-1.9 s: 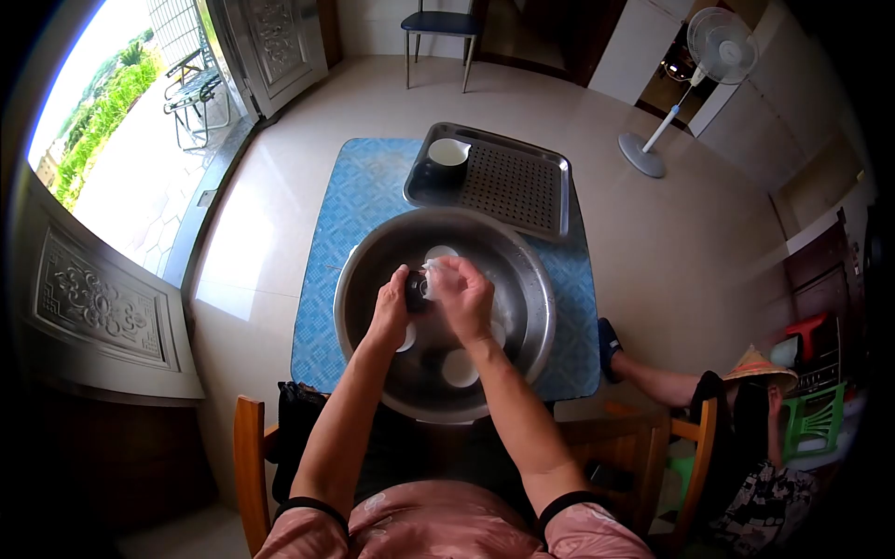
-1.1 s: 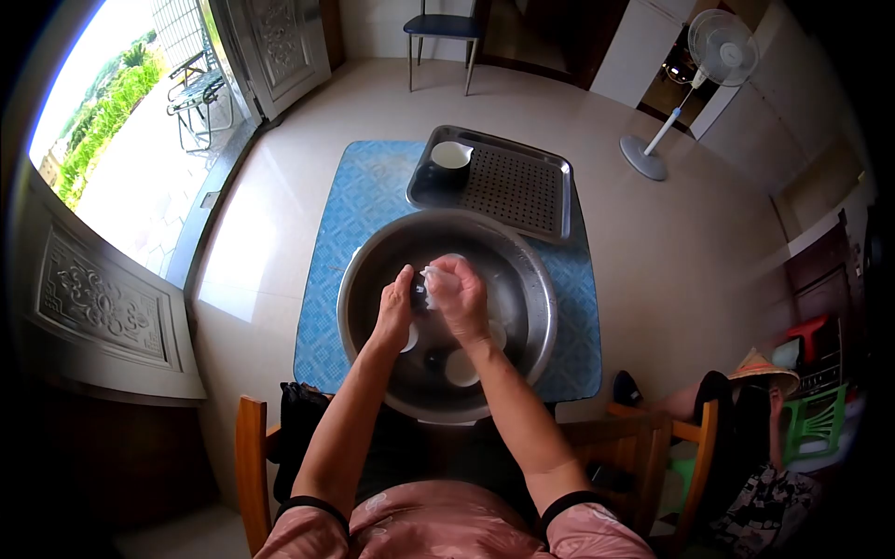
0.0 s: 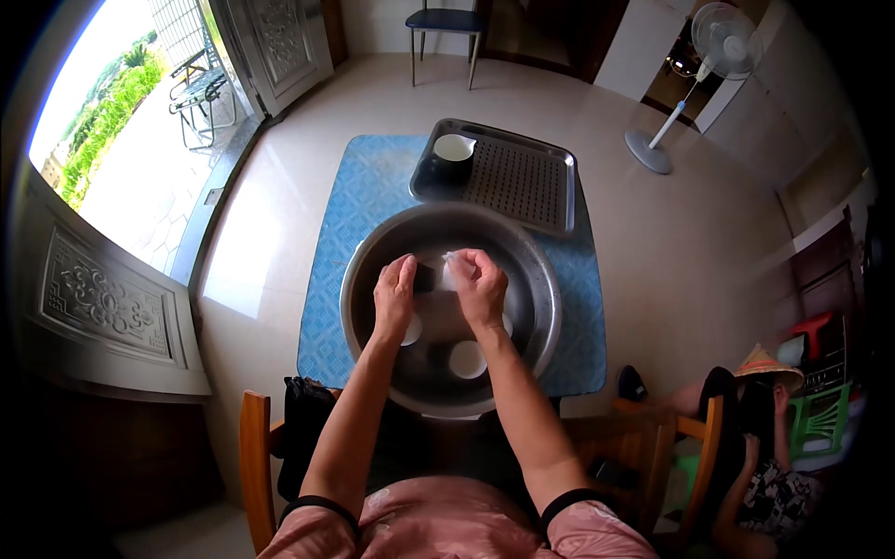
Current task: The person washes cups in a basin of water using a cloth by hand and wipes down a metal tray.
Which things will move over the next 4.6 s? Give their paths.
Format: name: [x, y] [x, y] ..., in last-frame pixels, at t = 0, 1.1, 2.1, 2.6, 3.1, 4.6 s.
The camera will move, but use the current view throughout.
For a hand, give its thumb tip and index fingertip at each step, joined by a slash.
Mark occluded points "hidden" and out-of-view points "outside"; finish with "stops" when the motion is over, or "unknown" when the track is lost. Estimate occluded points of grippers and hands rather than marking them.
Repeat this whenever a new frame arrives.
small white cloth: [452, 271] [460, 273] [441, 277] [438, 272] [412, 289] hidden
black teacup with white inside: [421, 278] [425, 314] [416, 293] [424, 296] hidden [427, 301]
left hand: [414, 262]/[410, 258] [424, 298]/[419, 291] [402, 273]/[425, 275] [408, 273]/[430, 279] [403, 267]/[427, 271] [432, 308]/[429, 281]
right hand: [451, 259]/[456, 257] [457, 271]/[463, 264] [443, 269]/[444, 263] [438, 265]/[437, 263] [418, 281]/[413, 267] [465, 287]/[458, 278]

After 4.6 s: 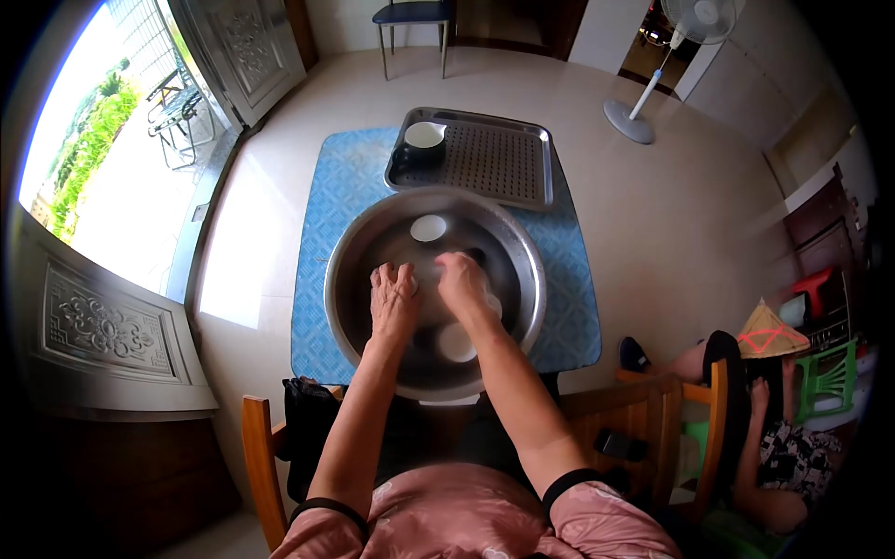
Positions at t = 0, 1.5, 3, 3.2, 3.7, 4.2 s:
black teacup with white inside: [408, 286] [406, 246] stops
black teacup with white inside: hidden [408, 288] [390, 282] stops
left hand: [416, 294]/[410, 267] [403, 287]/[410, 280] [372, 269]/[403, 280] [374, 265]/[401, 279] [367, 270]/[399, 272] [366, 271]/[399, 274]
right hand: [447, 269]/[440, 262] [445, 269]/[440, 261] [400, 260]/[397, 245] [411, 252]/[410, 240] [411, 264]/[412, 255] [414, 253]/[412, 241]

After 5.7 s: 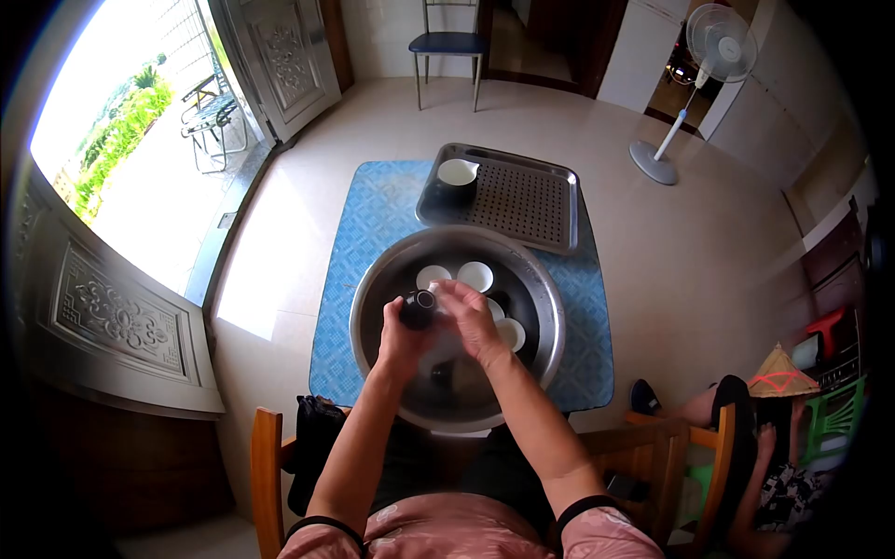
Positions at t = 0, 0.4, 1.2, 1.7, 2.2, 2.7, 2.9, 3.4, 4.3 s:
small white cloth: [438, 291] [427, 298] [442, 315] [451, 312] [455, 304] [456, 303] [455, 303] [455, 303] [449, 297]
black teacup with white inside: [442, 373] [442, 373] hidden hidden [451, 367] [451, 370] [451, 372] [449, 374] [431, 334]
left hand: [397, 299]/[425, 305] [392, 296]/[415, 299] [429, 329]/[411, 297] [452, 340]/[444, 327] [472, 393]/[466, 343] [461, 396]/[472, 348] [460, 396]/[473, 348] [459, 397]/[472, 347] [417, 311]/[440, 321]
right hand: [438, 290]/[432, 285] [425, 300]/[427, 287] [440, 300]/[441, 300] [455, 310]/[454, 300] [459, 305]/[459, 293] [464, 306]/[459, 295] [461, 306]/[459, 295] [461, 307]/[458, 295] [452, 289]/[451, 279]

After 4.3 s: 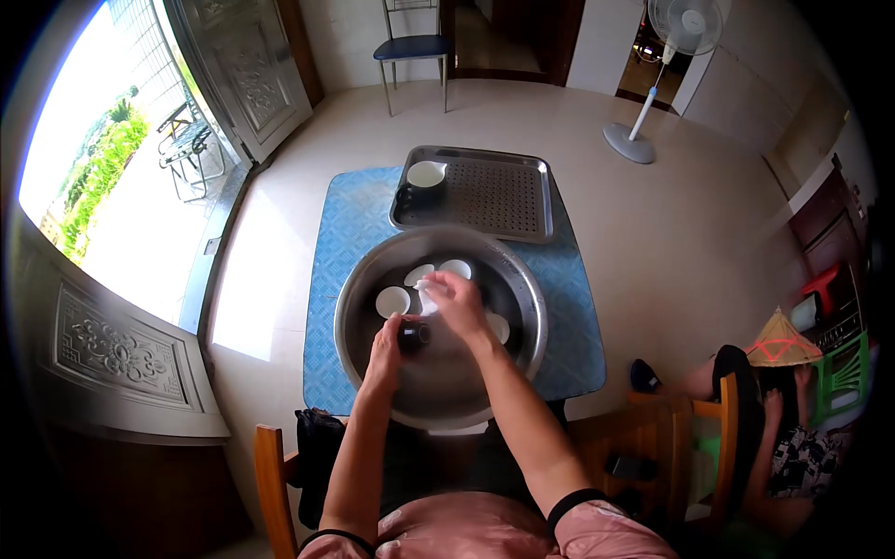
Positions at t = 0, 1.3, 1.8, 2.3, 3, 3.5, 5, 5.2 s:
small white cloth: [427, 298] [382, 305] [387, 300] [395, 299] [378, 317] [393, 301] [396, 298] [404, 293]
black teacup with white inside: [413, 335] [385, 324] [397, 322] [396, 321] [375, 312] [384, 322] stops
left hand: [396, 314]/[420, 322] [349, 307]/[388, 302] [362, 308]/[381, 284] [357, 304]/[382, 288] [343, 306]/[375, 305] [360, 306]/[381, 306] stops
right hand: [429, 289]/[426, 280] [395, 313]/[388, 303] [399, 309]/[395, 300] [407, 302]/[399, 295] [390, 332]/[383, 325] [406, 305]/[400, 297] [403, 306]/[400, 288] [408, 296]/[407, 284]

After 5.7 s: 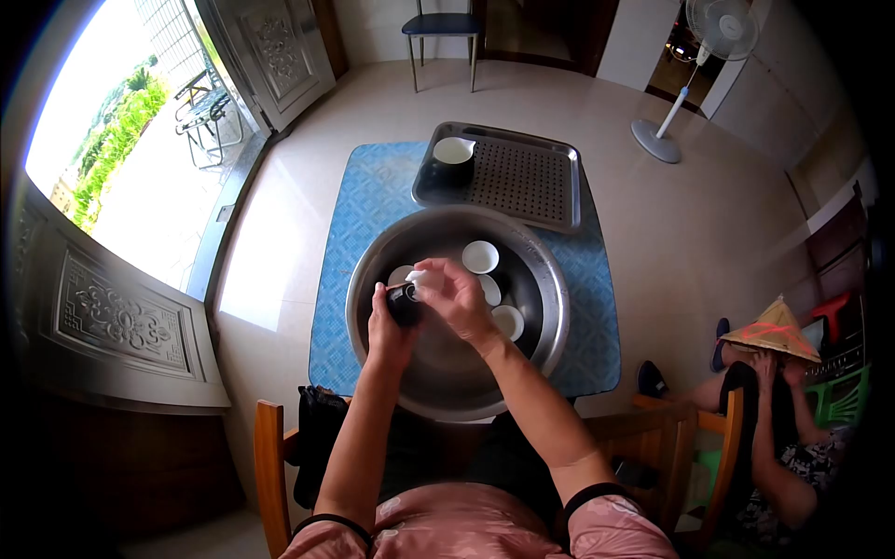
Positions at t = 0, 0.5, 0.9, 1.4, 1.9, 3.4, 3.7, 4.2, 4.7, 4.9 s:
small white cloth: [415, 278] [438, 266] [418, 277] [434, 267] [426, 280] hidden [438, 288] [434, 287] stops
black teacup with white inside: [404, 303] [406, 303] [404, 304] [405, 301] [409, 303] [431, 318] [428, 315] [425, 312] [422, 308] [424, 303]
left hand: [378, 285]/[402, 288] [376, 284]/[407, 287] [377, 285]/[403, 289] [376, 284]/[403, 287] [384, 280]/[409, 288] [443, 327]/[425, 306] [439, 327]/[424, 294] [449, 317]/[422, 264] [402, 285]/[426, 296] [395, 281]/[417, 284]
right hand: [420, 291]/[419, 267] [440, 274]/[441, 254] [419, 292]/[417, 267] [435, 277]/[436, 254] [430, 281]/[427, 260] [454, 293]/[449, 288] [440, 289]/[437, 279] [433, 292]/[429, 277] [433, 290]/[418, 280] [431, 290]/[420, 273]

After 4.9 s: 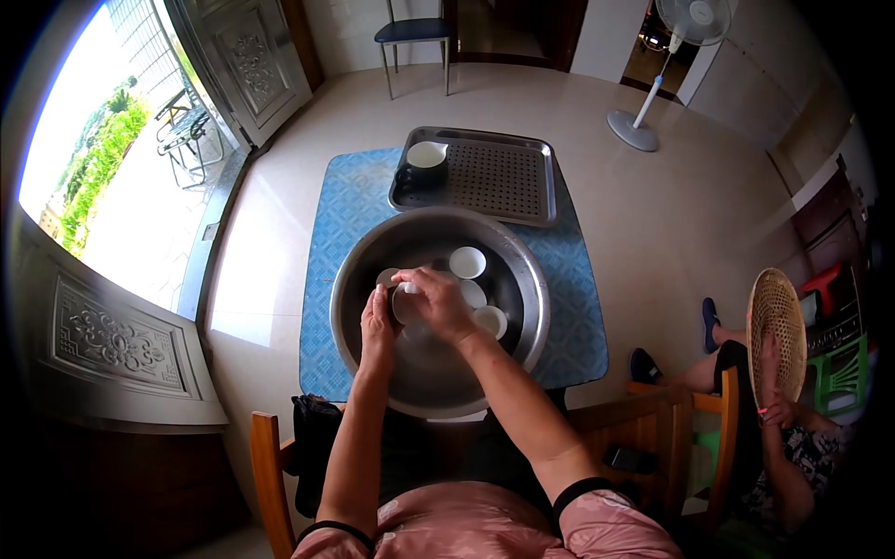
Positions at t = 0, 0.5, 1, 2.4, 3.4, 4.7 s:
small white cloth: [407, 288] [414, 280] [422, 273] [421, 294] [420, 279] [407, 279]
black teacup with white inside: [404, 305] [401, 294] [402, 285] [393, 284] [389, 295] [390, 299]
left hand: [375, 284]/[396, 286] [394, 291]/[391, 280] [395, 289]/[389, 270] [378, 286]/[378, 274] [398, 299]/[385, 276] [389, 304]/[338, 276]
right hand: [409, 291]/[397, 275] [406, 291]/[402, 302] [413, 279]/[414, 268] [417, 290]/[411, 281] [423, 286]/[427, 283] [414, 279]/[419, 278]

